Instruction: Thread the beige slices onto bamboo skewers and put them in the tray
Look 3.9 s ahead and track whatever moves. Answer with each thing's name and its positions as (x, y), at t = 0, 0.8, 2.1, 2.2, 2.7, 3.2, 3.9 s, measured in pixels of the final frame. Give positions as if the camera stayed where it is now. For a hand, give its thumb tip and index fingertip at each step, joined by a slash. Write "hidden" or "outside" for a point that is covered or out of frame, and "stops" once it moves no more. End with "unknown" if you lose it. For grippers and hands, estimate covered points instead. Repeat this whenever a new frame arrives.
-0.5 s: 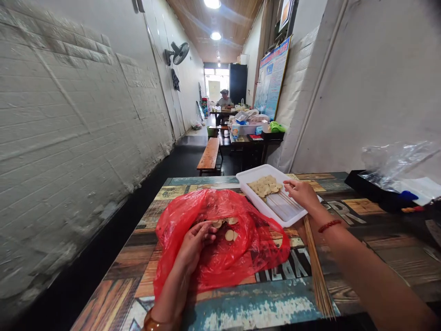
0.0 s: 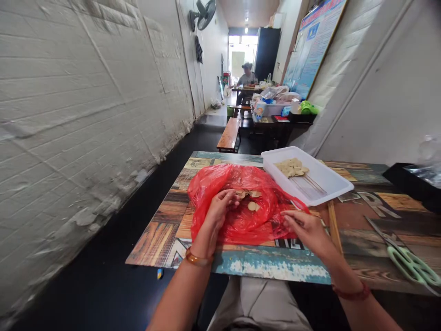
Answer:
bundle of bamboo skewers: (334, 232) (353, 246) (324, 277) (325, 276) (325, 268) (319, 263) (378, 234)
left hand: (233, 192)/(235, 193) (238, 194)/(237, 192) (283, 284)/(275, 302) (283, 285)/(278, 301) (291, 297)/(283, 311) (284, 296)/(276, 311) (266, 289)/(262, 296)
right hand: (284, 218)/(278, 215) (346, 235)/(344, 234) (313, 264)/(302, 255) (318, 263)/(306, 253) (318, 258)/(310, 250) (312, 253)/(307, 246) (368, 232)/(361, 226)

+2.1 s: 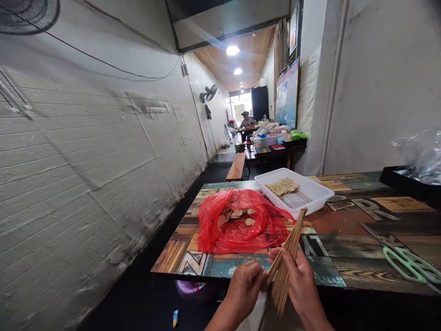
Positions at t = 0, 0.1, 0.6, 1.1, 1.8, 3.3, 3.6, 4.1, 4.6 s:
bundle of bamboo skewers: (289, 257) (290, 256) (291, 250) (290, 249) (325, 219) (315, 244) stops
single bamboo skewer: hidden hidden hidden hidden (266, 248) (261, 239) (269, 232) (267, 230) (267, 234)
left hand: (265, 272)/(260, 288) (264, 272)/(262, 286) (268, 278)/(264, 292) (263, 277)/(260, 293) (251, 275)/(252, 287) (245, 237)/(247, 239) (239, 219)/(241, 219) (234, 205)/(235, 203) (236, 209)/(236, 209)
right hand: (283, 249)/(280, 248) (286, 248)/(283, 246) (285, 243)/(284, 242) (282, 242)/(284, 240) (314, 217)/(314, 215) (249, 217)/(249, 218) (256, 212)/(255, 216) stops

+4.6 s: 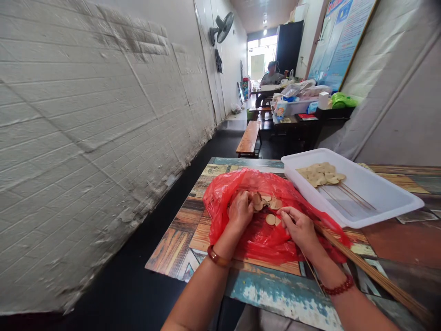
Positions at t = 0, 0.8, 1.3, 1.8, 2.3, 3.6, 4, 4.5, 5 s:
single bamboo skewer: (302, 251) (304, 241) (303, 241) (299, 250) (294, 253) stops
small beige slice: hidden (272, 213) (275, 212) (262, 200) stops
left hand: (252, 201)/(253, 200) (270, 206)/(268, 207) (277, 216)/(276, 209) (264, 201)/(262, 201) (263, 202)/(263, 200) (269, 204)/(267, 205) (271, 207)/(268, 206) (270, 205)/(267, 208) (265, 203)/(264, 207)
right hand: (281, 212)/(277, 215) (287, 210)/(282, 211) (284, 211)/(283, 213) (282, 218)/(278, 204) (276, 225)/(266, 214) (277, 223)/(269, 212) (277, 223)/(268, 211) (277, 222)/(269, 212) (276, 224)/(268, 216)

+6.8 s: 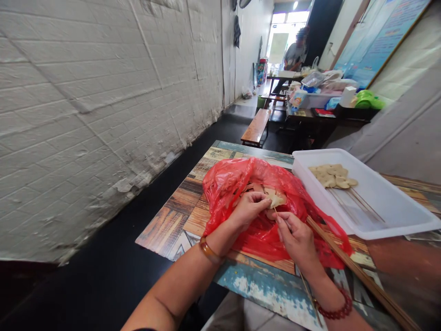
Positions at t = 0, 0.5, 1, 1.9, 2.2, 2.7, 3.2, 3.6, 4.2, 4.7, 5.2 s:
single bamboo skewer: (296, 259) (296, 259) (294, 256) (310, 253) (309, 253) (310, 255) (307, 255) (301, 255) (295, 258) stops
small beige slice: (274, 200) (275, 203) (273, 200) (296, 192) (292, 191) (291, 193) (286, 194) (278, 198) (268, 205) stops
left hand: (276, 201)/(272, 206) (280, 205)/(275, 211) (278, 203)/(277, 208) (273, 212)/(272, 213) (273, 214)/(272, 212) (257, 193)/(255, 192) (262, 196)/(260, 194) (264, 191)/(261, 192) (265, 196)/(262, 185) (264, 196)/(263, 187) (265, 198)/(265, 190)
right hand: (278, 218)/(272, 217) (278, 215)/(274, 219) (277, 215)/(272, 218) (299, 208)/(293, 207) (296, 208)/(291, 208) (295, 210)/(289, 209) (292, 210)/(285, 210) (285, 215)/(279, 217) (276, 221)/(271, 222) stops

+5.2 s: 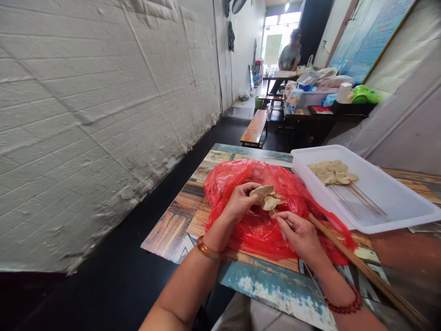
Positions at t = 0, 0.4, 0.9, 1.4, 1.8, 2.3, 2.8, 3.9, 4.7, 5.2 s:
left hand: (265, 198)/(265, 190) (267, 196)/(266, 193) (267, 197)/(266, 191) (265, 194)/(263, 189) (266, 196)/(265, 191) (266, 199)/(264, 196) (267, 197)/(265, 195) (265, 193)/(263, 194) (264, 192)/(260, 198) (267, 194)/(263, 199)

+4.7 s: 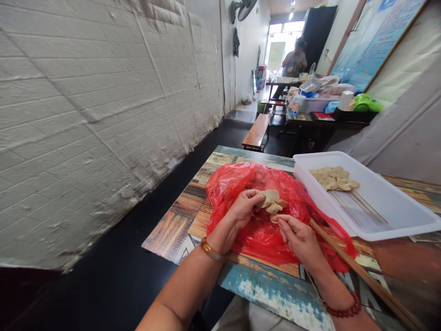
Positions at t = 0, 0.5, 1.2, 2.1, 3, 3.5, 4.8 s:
left hand: (267, 196)/(262, 201) (270, 197)/(265, 202) (270, 199)/(268, 203) (271, 199)/(269, 205) (276, 204)/(276, 202) (273, 202)/(271, 201) (270, 196)/(267, 200)

